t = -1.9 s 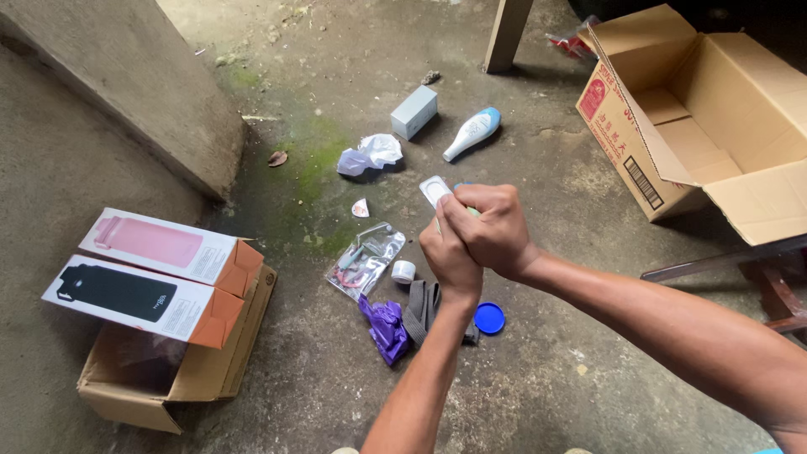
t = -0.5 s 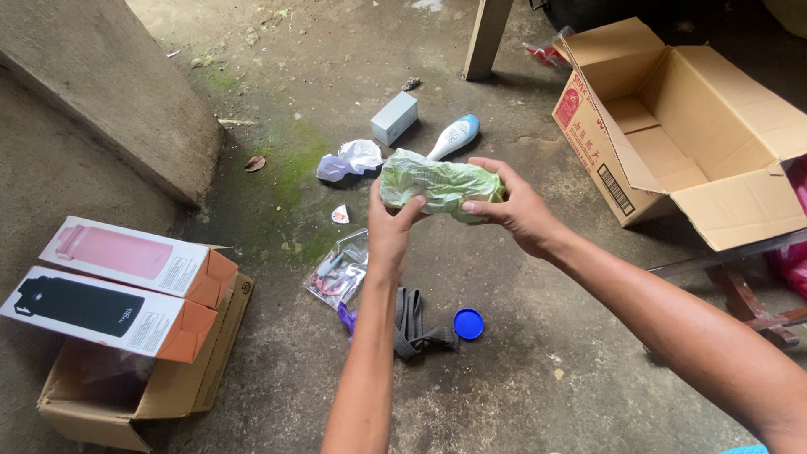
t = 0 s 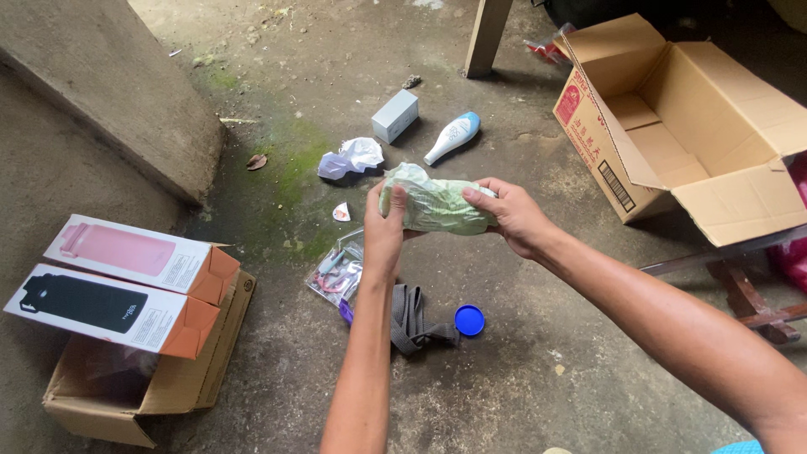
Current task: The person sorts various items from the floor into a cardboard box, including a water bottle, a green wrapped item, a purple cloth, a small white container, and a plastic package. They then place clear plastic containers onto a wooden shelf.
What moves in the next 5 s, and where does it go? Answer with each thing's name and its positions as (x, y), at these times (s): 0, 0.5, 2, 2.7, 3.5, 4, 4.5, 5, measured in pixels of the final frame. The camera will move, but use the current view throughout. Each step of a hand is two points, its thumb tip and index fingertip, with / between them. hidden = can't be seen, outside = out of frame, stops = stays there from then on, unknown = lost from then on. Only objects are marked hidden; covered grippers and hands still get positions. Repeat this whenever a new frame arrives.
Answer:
light green crumpled plastic wrapper: (439, 203) (439, 193) (664, 157) stops
grey woven strap: (412, 323) (412, 323) (412, 323) (414, 301) (425, 270) (205, 167) (136, 282) (125, 293)
round blue lid: (469, 320) (469, 320) (461, 321) (449, 305) (458, 255) (384, 247) (419, 338) (446, 301)
purple plastic bag: (345, 310) (345, 310) (345, 310) (413, 343) (435, 336) (435, 336) (443, 346) (429, 294)
left hand: (396, 189)/(399, 181) (380, 181)/(393, 181) (405, 301)/(378, 265) (416, 308)/(417, 299) (460, 281)/(442, 238) (204, 185)/(193, 158) (173, 293)/(121, 252) (318, 241)/(320, 210)
right hand: (467, 188)/(459, 190) (490, 164)/(477, 179) (471, 330)/(445, 305) (443, 307)/(438, 308) (452, 244)/(445, 246) (384, 235)/(376, 230) (423, 338)/(412, 328) (453, 306)/(439, 294)

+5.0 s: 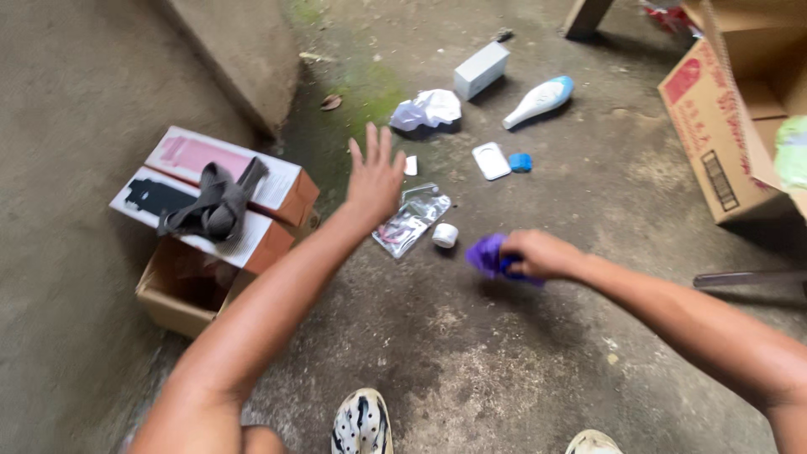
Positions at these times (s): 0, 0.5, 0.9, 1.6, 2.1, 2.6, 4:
round blue lid: (511, 265) outside (782, 165) hidden hidden hidden hidden
purple plastic bag: (489, 256) outside hidden hidden hidden hidden hidden
small white jar: (445, 235) (449, 234) (472, 229) (502, 183) (490, 176) (488, 166) (494, 164)
left hand: (388, 185)/(395, 154) (455, 251)/(434, 224) (472, 230)/(465, 241) (490, 160)/(499, 187) (486, 154)/(496, 192) (470, 164)/(492, 154) (473, 142)/(501, 150)
right hand: (512, 272)/(499, 258) outside (652, 138)/(662, 125) (504, 158)/(524, 197) (507, 151)/(516, 194) (504, 176)/(506, 156) (487, 173)/(502, 148)

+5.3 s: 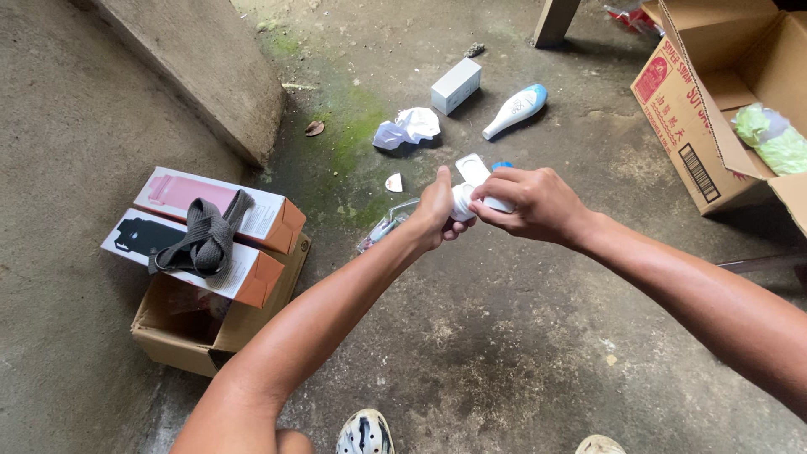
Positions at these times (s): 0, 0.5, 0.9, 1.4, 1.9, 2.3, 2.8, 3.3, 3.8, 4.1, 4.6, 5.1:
small white jar: (463, 202) (461, 207) (461, 206) (456, 202) (466, 202) (468, 209) (510, 205) (681, 172) outside outside hidden hidden
left hand: (443, 166)/(472, 205) (446, 171)/(472, 213) (451, 164)/(478, 209) (446, 162)/(470, 198) (467, 171)/(484, 191) (453, 183)/(476, 212) (489, 177)/(487, 193) (571, 161)/(569, 205) (652, 191)/(620, 202) (655, 204)/(627, 213) (620, 198)/(601, 211) (594, 189)/(574, 202)
right hand: (478, 210)/(480, 201) (479, 216)/(478, 200) (483, 202)/(477, 190) (471, 219)/(462, 194) (464, 206)/(451, 179) (466, 215)/(462, 161) (504, 162)/(507, 208) (586, 183)/(581, 204) outside outside outside outside

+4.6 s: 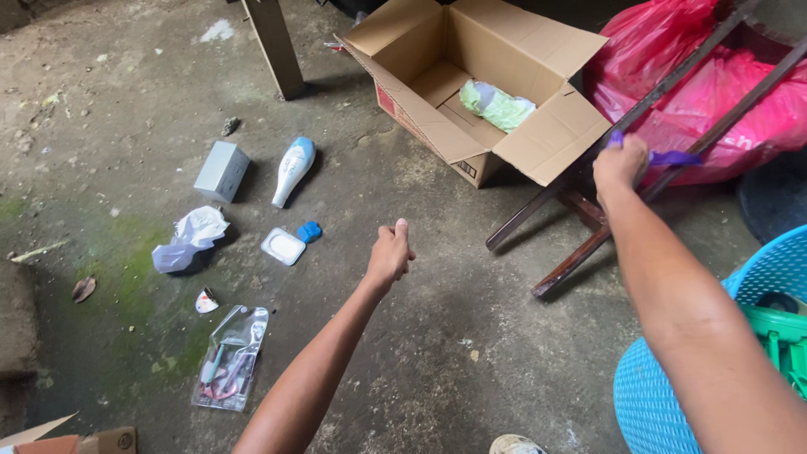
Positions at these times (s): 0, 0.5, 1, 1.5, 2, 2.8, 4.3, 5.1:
purple plastic bag: (656, 155) (632, 181) (613, 153) (499, 78) (495, 119) stops
clear plastic package: (230, 357) (230, 357) (230, 357) (230, 357) (252, 338) (234, 341) (331, 194) (455, 92)
left hand: (401, 221)/(399, 235) (378, 223)/(373, 238) (405, 234)/(406, 251) (380, 242)/(375, 259) (238, 364)/(227, 351) (219, 382)/(213, 363) (365, 307)/(367, 290) (213, 273)/(207, 259)
right hand: (611, 143)/(615, 139) (587, 155)/(613, 131) (637, 139)/(627, 141) (522, 76)/(553, 46) (317, 305)/(297, 283) (262, 346)/(237, 305) (355, 192)/(351, 191) (436, 125)/(436, 114)

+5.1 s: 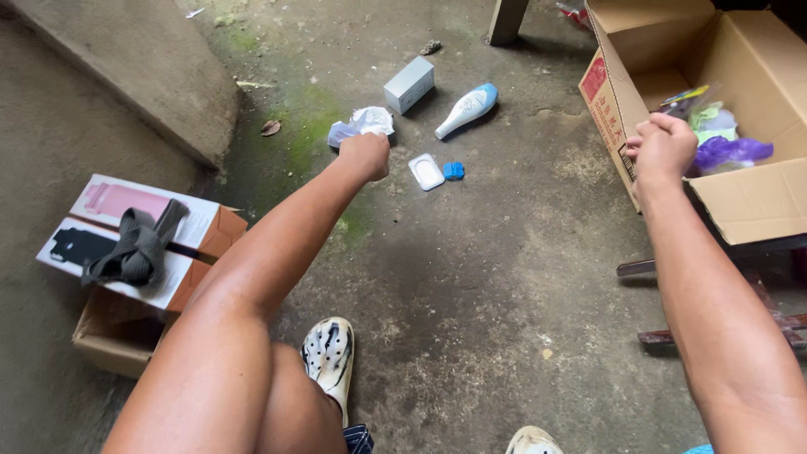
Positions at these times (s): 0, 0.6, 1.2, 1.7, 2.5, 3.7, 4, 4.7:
clear plastic package: (681, 101) (664, 90) stops
round printed tag with orange sticker: (347, 180) (347, 180) (394, 156) (430, 125) (414, 123) (416, 144) (417, 136) (435, 127)
left hand: (377, 161)/(376, 148) (364, 165)/(374, 156) (400, 162)/(393, 160) (435, 151)/(440, 143) (414, 142)/(433, 154) (422, 158)/(431, 156) (422, 152)/(432, 149) (434, 143)/(444, 140)
right hand: (645, 124)/(651, 113) (461, 177)/(457, 172) (416, 176)/(424, 176) (461, 142)/(461, 138) (444, 133)/(441, 129) (442, 148)/(446, 137) (439, 154)/(440, 150) (457, 146)/(459, 144)

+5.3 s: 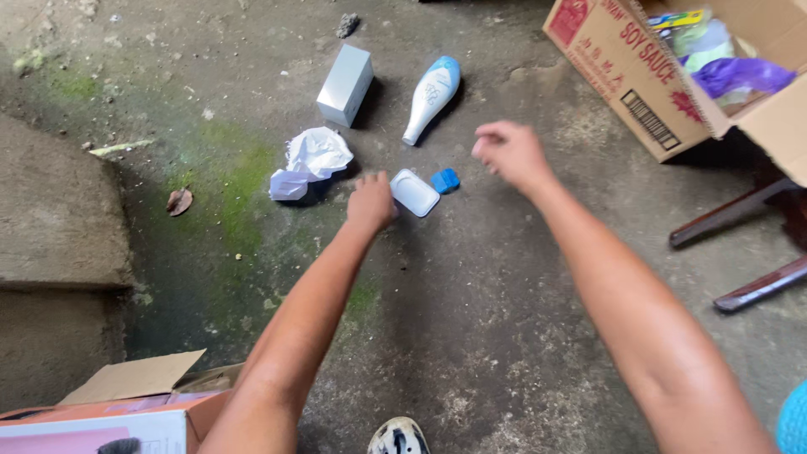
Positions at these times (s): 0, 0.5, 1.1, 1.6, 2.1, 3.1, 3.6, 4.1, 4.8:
small white case with yellow label: (415, 193) (419, 188) (411, 180) (422, 195) (401, 181) (414, 207) (420, 221) (413, 214) (430, 185)
small blue plastic piece: (445, 182) (455, 188) (473, 180) (459, 179) (436, 183) (455, 188) (457, 207) (457, 201) (466, 190)
left hand: (387, 203)/(382, 178) (423, 218)/(395, 182) (393, 173)/(390, 167) (409, 181)/(414, 179) (393, 163)/(405, 162) (410, 185)/(416, 183) (417, 194)/(419, 182) (416, 184)/(427, 168) (420, 171)/(422, 170)
right hand: (477, 150)/(479, 131) (459, 180)/(450, 175) (480, 190)/(470, 161) (447, 190)/(443, 177) (429, 188)/(436, 173) (438, 182)/(438, 179) (442, 199)/(437, 197) (432, 203)/(431, 197) (447, 175)/(450, 176)

